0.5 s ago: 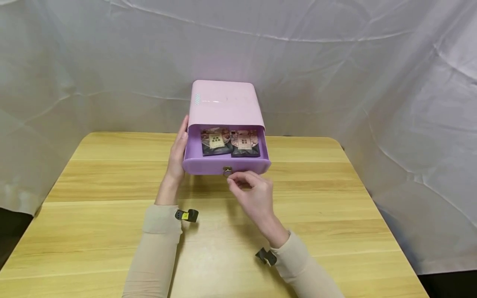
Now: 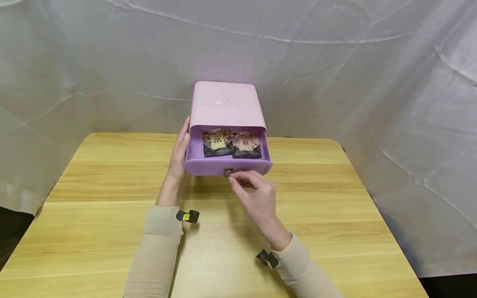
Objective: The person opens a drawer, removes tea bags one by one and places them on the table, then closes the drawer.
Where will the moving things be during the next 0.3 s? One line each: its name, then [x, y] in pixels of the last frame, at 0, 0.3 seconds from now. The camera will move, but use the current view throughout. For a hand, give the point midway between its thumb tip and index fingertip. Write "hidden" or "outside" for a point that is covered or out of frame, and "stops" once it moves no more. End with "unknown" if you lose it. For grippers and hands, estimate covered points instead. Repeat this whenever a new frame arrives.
right hand: [233, 177] [237, 168]

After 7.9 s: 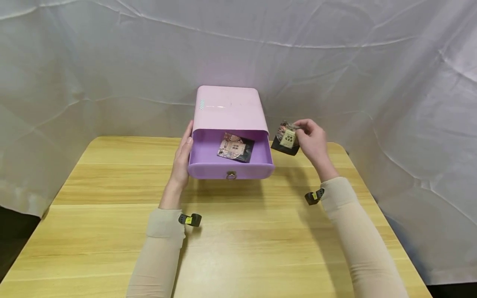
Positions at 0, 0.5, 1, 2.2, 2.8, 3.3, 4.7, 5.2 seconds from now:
black tea bag with yellow label: [287, 138] [281, 152] [279, 152] [278, 156] [278, 156] [279, 156] [279, 156] hidden
right hand: [298, 128] [287, 141] [285, 142] [280, 149] [280, 148] [284, 140] [270, 123] [253, 139]

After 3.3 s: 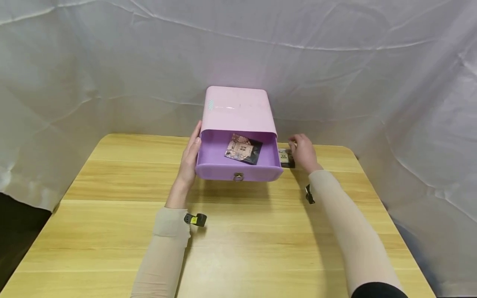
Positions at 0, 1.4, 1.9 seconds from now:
right hand: [292, 142] [279, 126] [262, 141]

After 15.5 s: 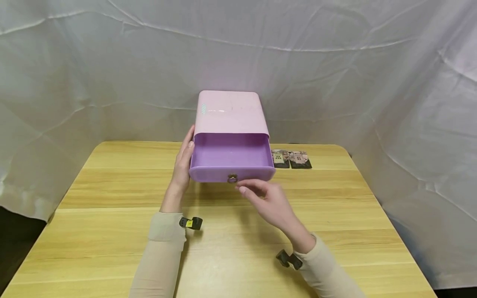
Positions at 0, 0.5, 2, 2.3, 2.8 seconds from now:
purple drawer with metal ring pull: [233, 166] [233, 166] [233, 161] [233, 159] [233, 154]

